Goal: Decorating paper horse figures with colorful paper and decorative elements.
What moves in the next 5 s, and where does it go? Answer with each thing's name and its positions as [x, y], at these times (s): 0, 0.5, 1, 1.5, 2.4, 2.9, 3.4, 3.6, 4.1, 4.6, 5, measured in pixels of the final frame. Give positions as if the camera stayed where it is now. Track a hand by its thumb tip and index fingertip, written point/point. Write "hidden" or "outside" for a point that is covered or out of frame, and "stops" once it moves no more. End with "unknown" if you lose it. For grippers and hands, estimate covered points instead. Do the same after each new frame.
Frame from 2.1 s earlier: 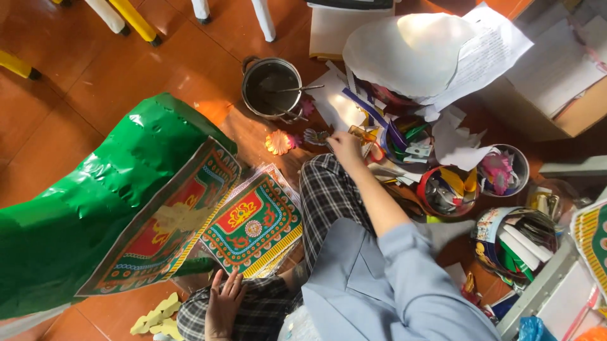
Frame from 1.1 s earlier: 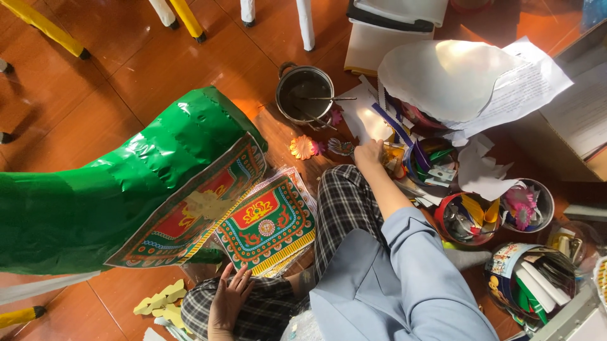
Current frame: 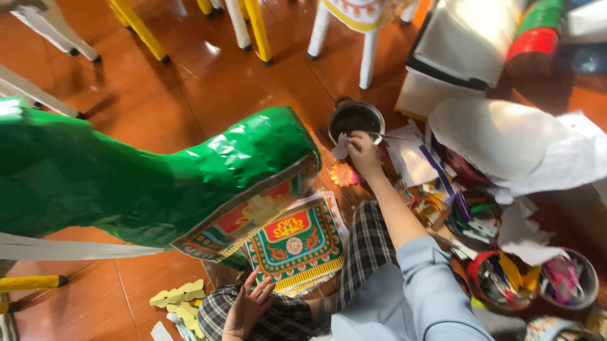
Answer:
colorful wing-shaped paper cutout: [340, 147] [317, 184] [290, 225] [260, 272] [236, 287] [229, 288] [194, 291] [124, 324] outside outside outside
left hand: [243, 284]/[257, 271] [241, 273]/[258, 265] [252, 279]/[262, 268] [250, 297]/[238, 292] [232, 304]/[226, 305] [220, 309]/[216, 312] outside outside [37, 253]/outside [10, 244]/outside [10, 245]/outside
right hand: [349, 143]/[347, 141] [333, 142]/[333, 146] [327, 175]/[324, 169] [272, 243]/[265, 241] [252, 275]/[249, 272] [247, 268]/[248, 266] [204, 278]/[205, 280] [120, 311]/[126, 307] outside/[7, 254] outside outside

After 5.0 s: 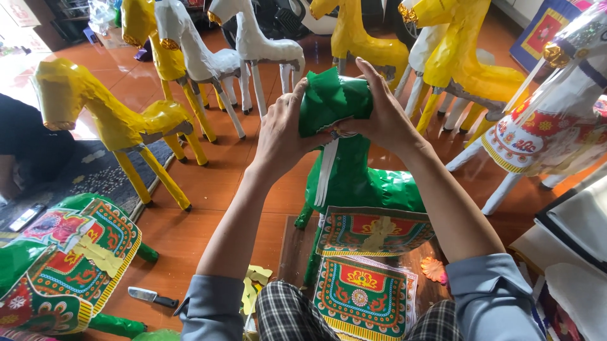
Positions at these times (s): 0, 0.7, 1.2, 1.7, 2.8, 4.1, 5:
colorful wing-shaped paper cutout: [339, 129] [336, 132] hidden hidden hidden [327, 134] [327, 134]
yellow serrated paper mane strip: hidden hidden hidden hidden [215, 306] [306, 296] [311, 283]
bunch of yellow paper strips: outside outside outside outside [214, 306] [306, 296] [311, 282]
left hand: [331, 136]/[304, 81] [324, 144]/[294, 89] [205, 291]/[198, 282] outside [210, 316]/[213, 310] [276, 284]/[276, 278] [319, 295]/[300, 271]
right hand: [337, 127]/[359, 61] [360, 130]/[379, 87] [406, 286]/[387, 284] [409, 296]/[400, 293] [348, 309]/[339, 313] [331, 291]/[334, 277] [314, 275]/[316, 286]

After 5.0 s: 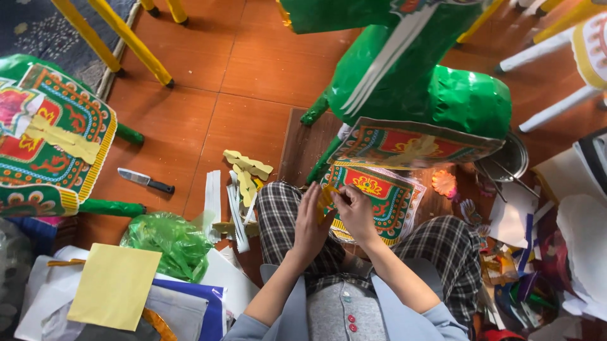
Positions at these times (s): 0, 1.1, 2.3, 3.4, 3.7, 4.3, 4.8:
yellow serrated paper mane strip: [327, 197] [324, 217] [380, 202] [339, 192] [342, 193] stops
bunch of yellow paper strips: [327, 197] [279, 198] [234, 260] stops
thin dark glue stick: [494, 184] [494, 184] [494, 184] [454, 178] [439, 206] [368, 204] [372, 183]
left hand: [333, 209]/[316, 184] [265, 192]/[272, 187] [356, 218]/[357, 215] [346, 208]/[340, 200] [346, 211]/[337, 197] [346, 213]/[340, 200] [346, 216]/[344, 209]
right hand: [332, 190]/[332, 201] [331, 225]/[332, 215] [395, 194]/[395, 196] [449, 184]/[449, 182] [433, 216]/[429, 220] [376, 218]/[374, 210] [374, 198]/[374, 192]

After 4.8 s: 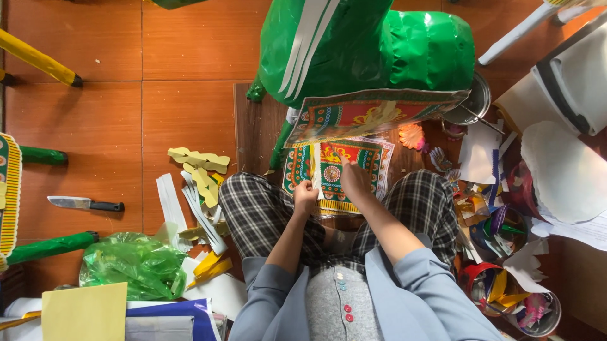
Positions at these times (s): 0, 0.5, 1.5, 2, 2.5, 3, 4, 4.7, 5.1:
thin dark glue stick: [339, 157] [339, 188] [343, 176] [348, 177] [342, 206] [352, 201] [316, 162] [320, 192] [328, 193]
left hand: [320, 191]/[316, 184] [318, 191]/[314, 184] [320, 193]/[317, 186] [319, 193]/[316, 186] [319, 192]/[318, 184] [312, 178]/[312, 184] [325, 188]/[317, 184] stops
right hand: [343, 174]/[343, 166] [352, 200]/[346, 189] [356, 193]/[345, 181] [355, 195]/[346, 180] [366, 231]/[356, 219] [367, 225]/[359, 208] [328, 184]/[318, 167] [342, 215]/[329, 196] [351, 219]/[338, 204]

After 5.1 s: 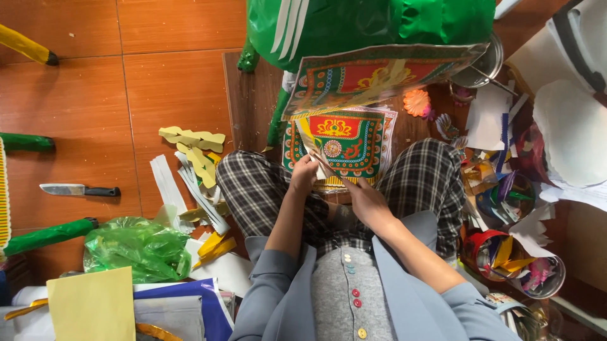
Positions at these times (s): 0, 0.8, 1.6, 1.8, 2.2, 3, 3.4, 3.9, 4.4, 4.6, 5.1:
yellow serrated paper mane strip: [312, 149] [305, 150] [301, 155] [301, 167] [319, 200] [327, 166] [358, 137] hidden hidden hidden hidden
thin dark glue stick: [330, 168] [337, 191] hidden hidden hidden hidden hidden hidden hidden hidden hidden
left hand: [323, 159]/[319, 153] [312, 163]/[304, 150] [317, 175]/[317, 157] [311, 172]/[313, 166] [314, 210]/[319, 182] [267, 207]/[266, 198] [241, 176]/[222, 162] unknown
right hand: [355, 193]/[342, 179] [365, 219]/[356, 204] [357, 151]/[358, 139] [321, 185]/[315, 180] [335, 182]/[328, 180] [398, 138]/[393, 133] [473, 115]/[497, 67] unknown

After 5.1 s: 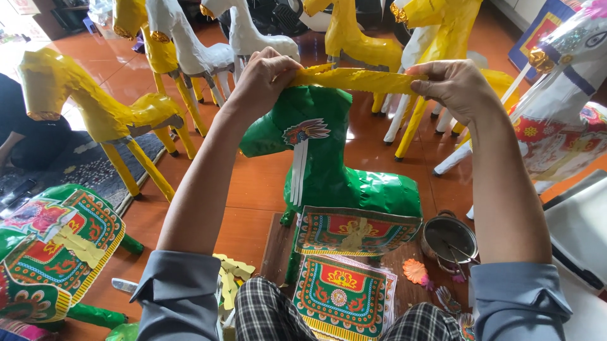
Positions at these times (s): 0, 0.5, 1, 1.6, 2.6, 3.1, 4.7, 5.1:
yellow serrated paper mane strip: [355, 80] [352, 84] [338, 94] [334, 93] [333, 92] [335, 92] [338, 86] [334, 86]
left hand: [296, 72]/[304, 67] [294, 74]/[297, 71] [294, 74]/[295, 70] [292, 74]/[293, 70] [290, 75]/[293, 71] [293, 74]/[294, 70] [298, 76]/[301, 79] [303, 74]/[301, 73]
right hand: [412, 85]/[409, 73] [409, 96]/[409, 87] [380, 131]/[378, 125] [351, 144]/[354, 134] [346, 147]/[343, 138] [353, 142]/[361, 122] unknown

